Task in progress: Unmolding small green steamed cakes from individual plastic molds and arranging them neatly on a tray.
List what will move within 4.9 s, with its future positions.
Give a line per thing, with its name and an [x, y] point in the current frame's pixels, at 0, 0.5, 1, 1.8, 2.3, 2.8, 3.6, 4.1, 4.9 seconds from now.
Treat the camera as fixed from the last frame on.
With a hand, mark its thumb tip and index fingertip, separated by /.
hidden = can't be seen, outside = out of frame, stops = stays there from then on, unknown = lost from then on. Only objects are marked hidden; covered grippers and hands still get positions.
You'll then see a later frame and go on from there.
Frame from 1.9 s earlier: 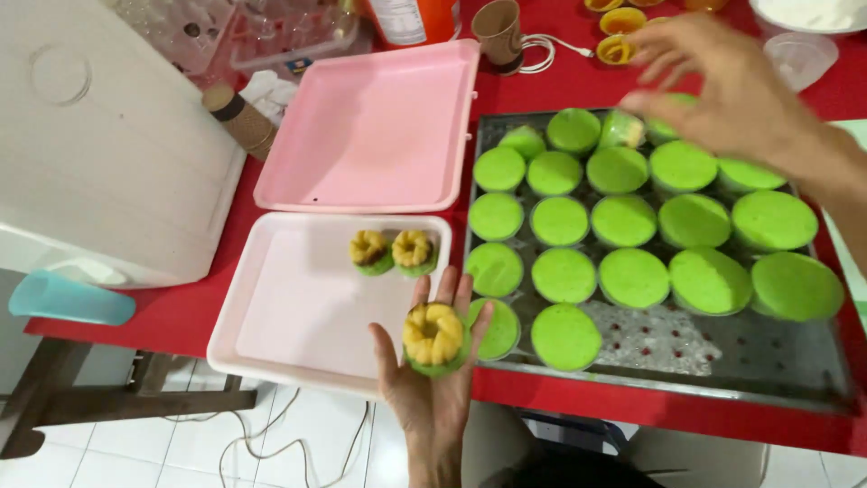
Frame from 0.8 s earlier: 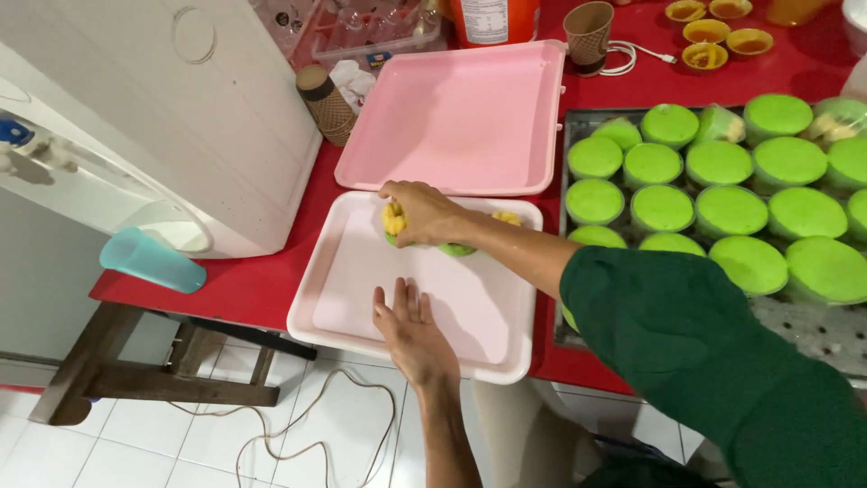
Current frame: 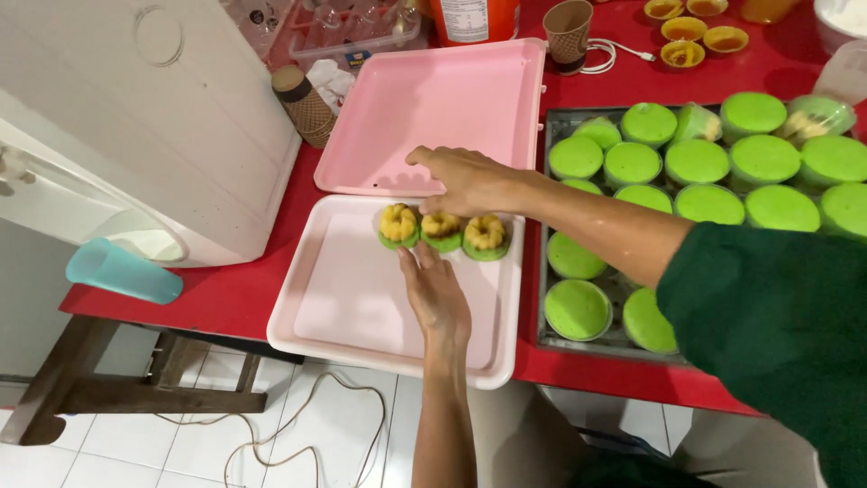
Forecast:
green cake with yellow fluted top: [653, 320] [653, 320] [653, 320] [653, 320] [653, 323] [691, 324] [723, 334] [718, 344] [704, 349]
clear plastic cup mold: [653, 324] [653, 324] [653, 324] [653, 324] [657, 325] [708, 324] [746, 329] [742, 338] [738, 341]
left hand: [390, 250]/[403, 234] [356, 257]/[345, 263] [355, 240]/[344, 246] [701, 344]/[663, 263] [704, 347]/[651, 268] [794, 359]/[682, 259] [672, 291]/[746, 282] [670, 304]/[714, 306] [671, 293]/[727, 287]
right hand: [424, 212]/[412, 170] [452, 257]/[415, 199] [440, 261]/[394, 194] [788, 335]/[787, 268] [770, 325]/[752, 291] [774, 316]/[688, 295] [742, 371]/[756, 282] [724, 385]/[759, 291] [699, 381]/[733, 295]

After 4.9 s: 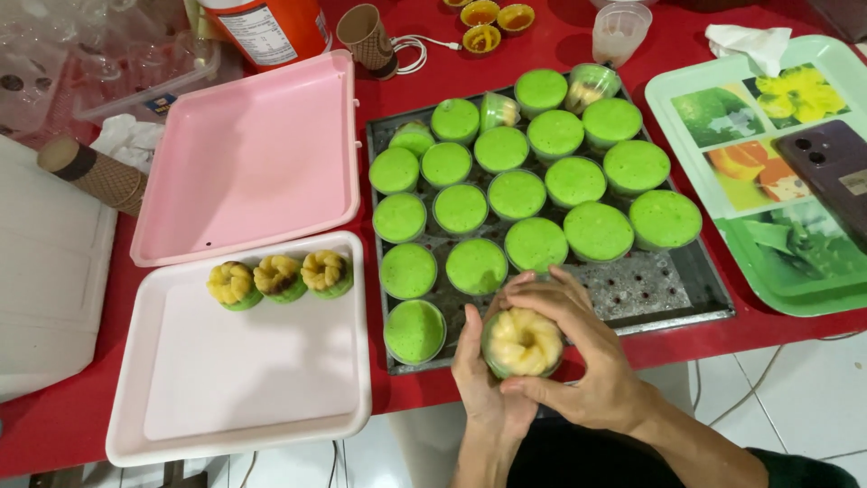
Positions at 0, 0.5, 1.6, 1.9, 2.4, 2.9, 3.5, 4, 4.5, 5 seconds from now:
green cake with yellow fluted top: [523, 343] [525, 329] [514, 335] [506, 339] [440, 359] [379, 368] [356, 369] [224, 367] [153, 312] [181, 309]
clear plastic cup mold: [523, 343] [525, 329] [513, 335] [538, 313] [751, 16] outside [586, 45] hidden hidden hidden
left hand: [470, 306]/[524, 280] [466, 318]/[514, 287] [449, 304]/[502, 291] [454, 303]/[502, 292] [381, 334]/[441, 299] [363, 335]/[386, 348] [288, 365]/[336, 303] [158, 431]/[212, 357] [160, 445]/[182, 397] [165, 438]/[188, 389]
right hand: [501, 390]/[511, 298] [510, 379]/[518, 284] [510, 391]/[507, 275] [534, 368]/[536, 254] outside outside/[681, 13] [408, 317]/[343, 246] [228, 413]/[202, 347] [176, 338]/[139, 299] [201, 324]/[140, 286]

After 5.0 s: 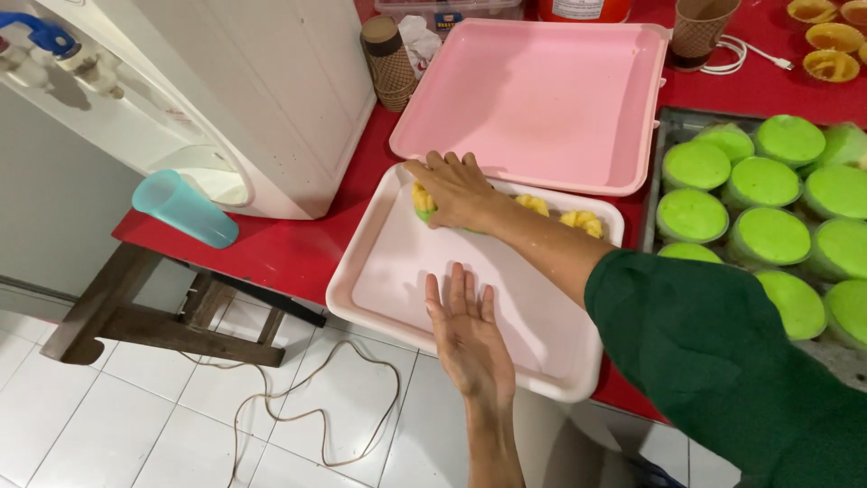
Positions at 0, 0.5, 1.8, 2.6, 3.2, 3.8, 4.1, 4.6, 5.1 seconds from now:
green cake with brown-streaked yellow top: [531, 207] [531, 207] [513, 217] stops
green cake with yellow fluted top: [583, 225] [583, 225] [583, 225] [583, 225] [583, 225] [568, 238] stops
left hand: [424, 305]/[428, 274] [432, 227]/[399, 183] [438, 209]/[400, 150] [440, 229]/[397, 149] [429, 215]/[399, 153] [461, 232]/[453, 172] [512, 253]/[506, 190] [524, 251]/[511, 196] [760, 374]/[680, 289]
right hand: [435, 223]/[406, 166] [464, 226]/[443, 170] [516, 242]/[492, 187] [491, 235]/[471, 180] [466, 230]/[447, 186] [546, 252]/[538, 191] [585, 259]/[569, 215] [621, 254]/[598, 194] [858, 391]/[863, 313]

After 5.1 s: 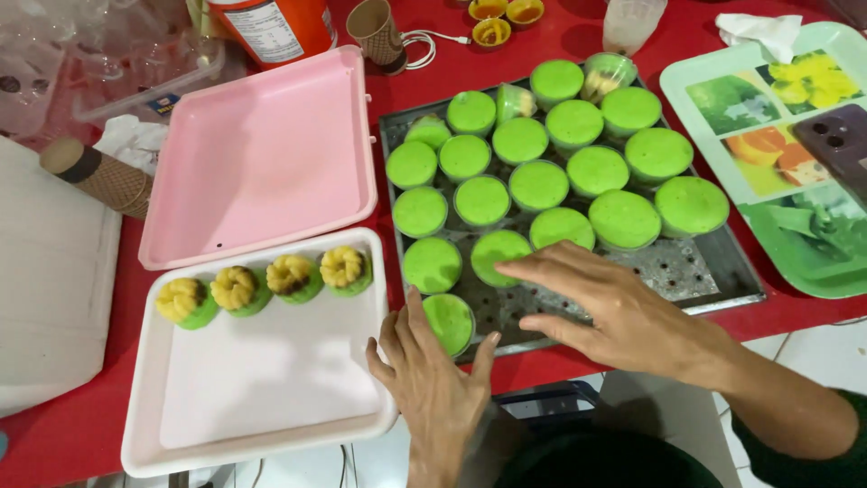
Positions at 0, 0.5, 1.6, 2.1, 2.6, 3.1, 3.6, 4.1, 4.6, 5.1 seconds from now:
green cake with brown-streaked yellow top: [446, 325] [474, 334] [496, 343] [450, 321] [405, 299] [487, 309] [528, 317] [511, 313] [512, 312] [506, 302]
clear plastic cup mold: [447, 328] [474, 336] [496, 343] [450, 321] [405, 298] [487, 309] [528, 317] [511, 313] [512, 312] [506, 302]
left hand: [495, 333]/[413, 292] [528, 343]/[430, 292] [457, 321]/[493, 288] unknown
right hand: [524, 330]/[496, 269] [553, 311]/[530, 268] [568, 169]/[521, 139] outside outside [500, 331]/[462, 251] [533, 362]/[526, 265] [505, 368]/[483, 265] [497, 367]/[481, 273] [494, 349]/[502, 251]

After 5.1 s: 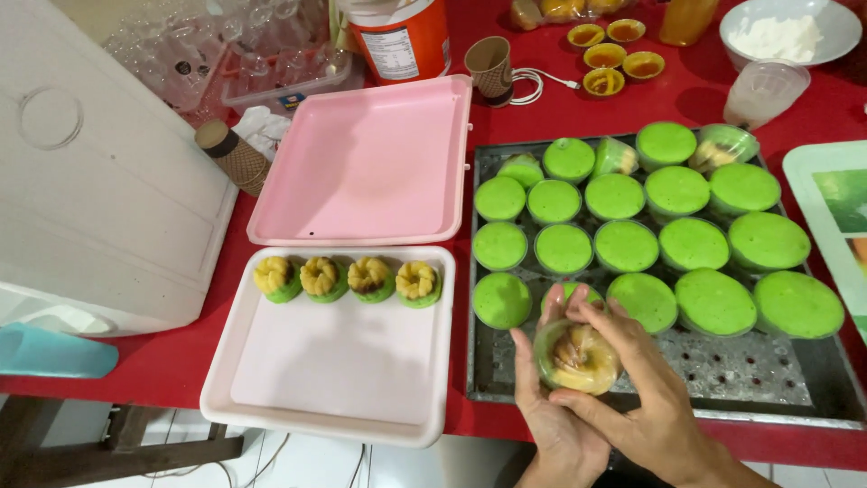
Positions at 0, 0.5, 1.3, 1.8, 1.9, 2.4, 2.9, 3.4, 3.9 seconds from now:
green cake with brown-streaked yellow top: [578, 358] [571, 367] [580, 375] [568, 375] [571, 375] [576, 372] [568, 360] [573, 353] [581, 352]
clear plastic cup mold: [578, 358] [571, 367] [580, 375] [568, 375] [571, 375] [576, 372] [568, 360] [573, 353] [583, 353]
left hand: [513, 336]/[558, 290] [515, 330]/[570, 302] [519, 327]/[580, 301] [515, 332]/[572, 303] [518, 327]/[579, 306] [520, 321]/[586, 303] [507, 330]/[559, 292] [516, 324]/[555, 287] [520, 319]/[567, 288]
right hand: [558, 401]/[590, 310] [559, 413]/[563, 322] [572, 424]/[554, 324] [558, 417]/[552, 337] [569, 416]/[545, 335] [566, 422]/[546, 324] [550, 398]/[572, 316] [546, 406]/[577, 292] [563, 413]/[592, 293]

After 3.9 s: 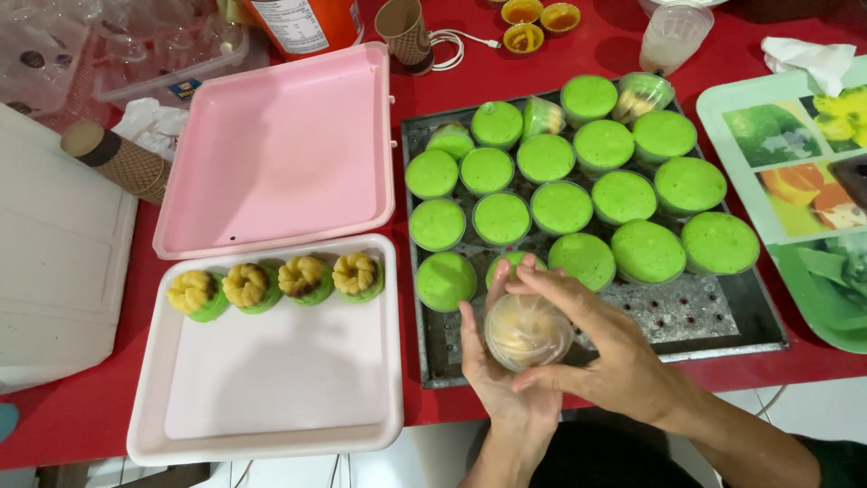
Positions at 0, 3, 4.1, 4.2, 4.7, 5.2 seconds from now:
green cake with brown-streaked yellow top: [526, 331] [164, 362] hidden hidden hidden [204, 358]
clear plastic cup mold: [528, 331] hidden [686, 33] stops
left hand: [462, 305]/[506, 265] [162, 352]/[154, 344] unknown

